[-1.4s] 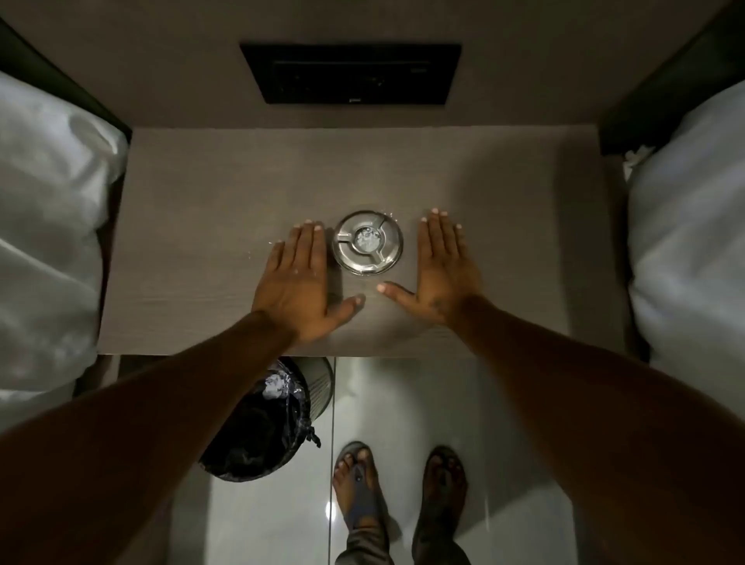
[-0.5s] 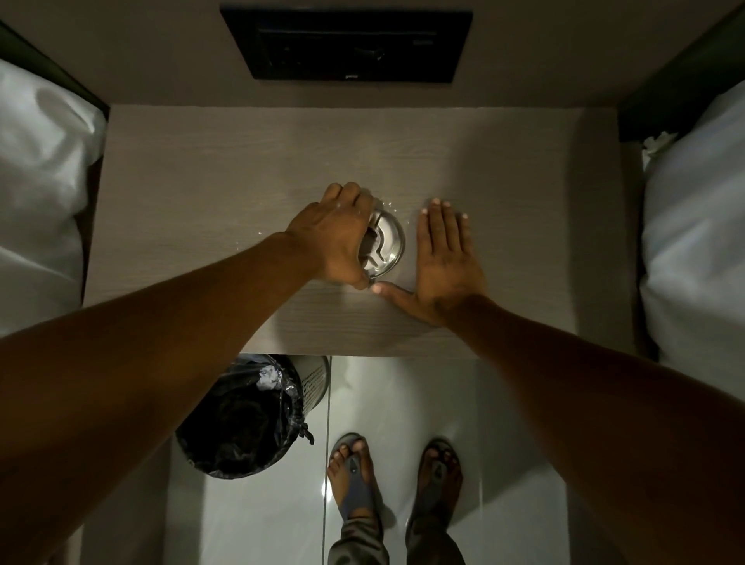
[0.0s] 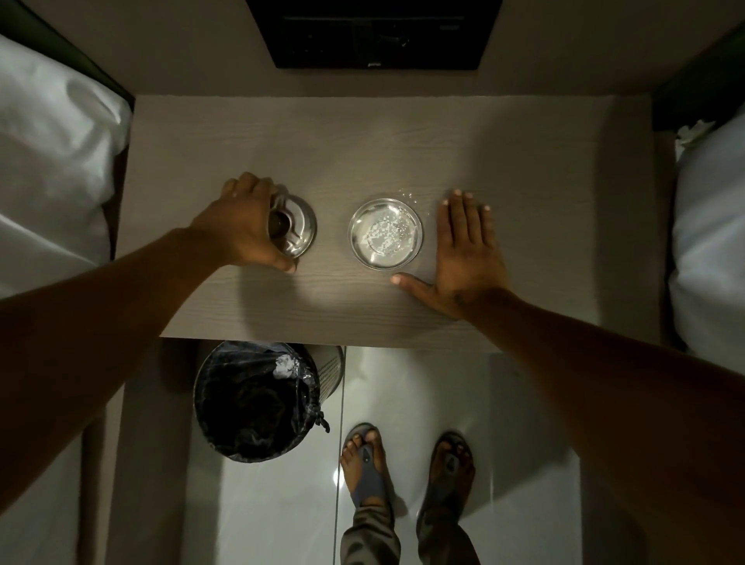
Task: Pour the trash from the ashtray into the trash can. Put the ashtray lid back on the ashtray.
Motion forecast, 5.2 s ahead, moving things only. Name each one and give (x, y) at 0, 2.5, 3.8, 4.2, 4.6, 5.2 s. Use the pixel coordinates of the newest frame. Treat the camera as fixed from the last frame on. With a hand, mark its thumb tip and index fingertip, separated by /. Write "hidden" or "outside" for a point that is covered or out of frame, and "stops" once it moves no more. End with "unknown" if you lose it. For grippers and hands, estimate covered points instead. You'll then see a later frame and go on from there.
round metal ashtray bowl: (385, 233) hidden (268, 390) (268, 386) (262, 397) (262, 407)
right hand: (395, 274)/(452, 205) (396, 274)/(451, 201) (396, 272)/(452, 203) (290, 444)/(261, 401) (292, 415)/(249, 371) (294, 438)/(243, 386)

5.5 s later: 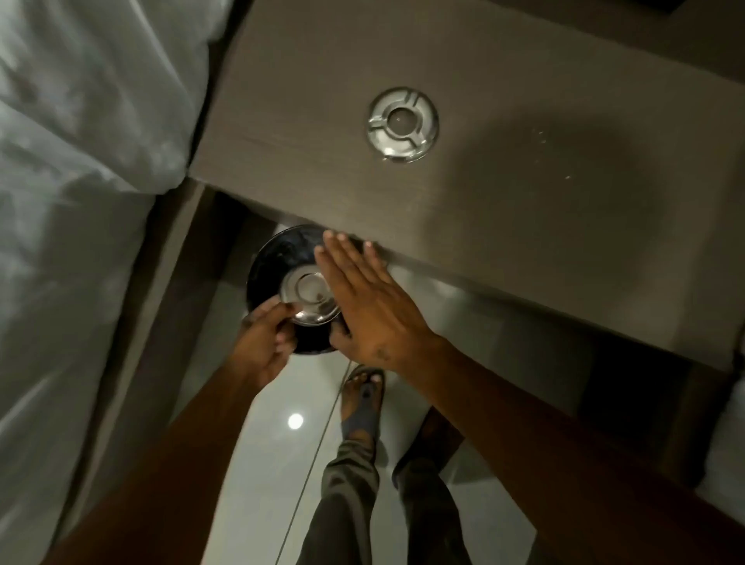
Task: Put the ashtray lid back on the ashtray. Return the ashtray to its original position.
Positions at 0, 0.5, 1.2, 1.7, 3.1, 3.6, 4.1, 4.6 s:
round metal ashtray bowl: (311, 294) (493, 176) (546, 151) (342, 297) (346, 285) (378, 261) (542, 141) (543, 146)
left hand: (297, 309)/(299, 303) (467, 216)/(492, 194) (523, 178)/(545, 164) (324, 317)/(331, 310) (322, 294)/(329, 285) (379, 263)/(382, 253) (520, 175)/(527, 167) (445, 166)/(403, 86)
right hand: (345, 307)/(344, 233) (584, 182)/(618, 153) (579, 183)/(614, 152) (582, 182)/(624, 149) (583, 182)/(628, 147) (585, 179)/(626, 146) (581, 184)/(619, 151) (580, 184)/(621, 152)

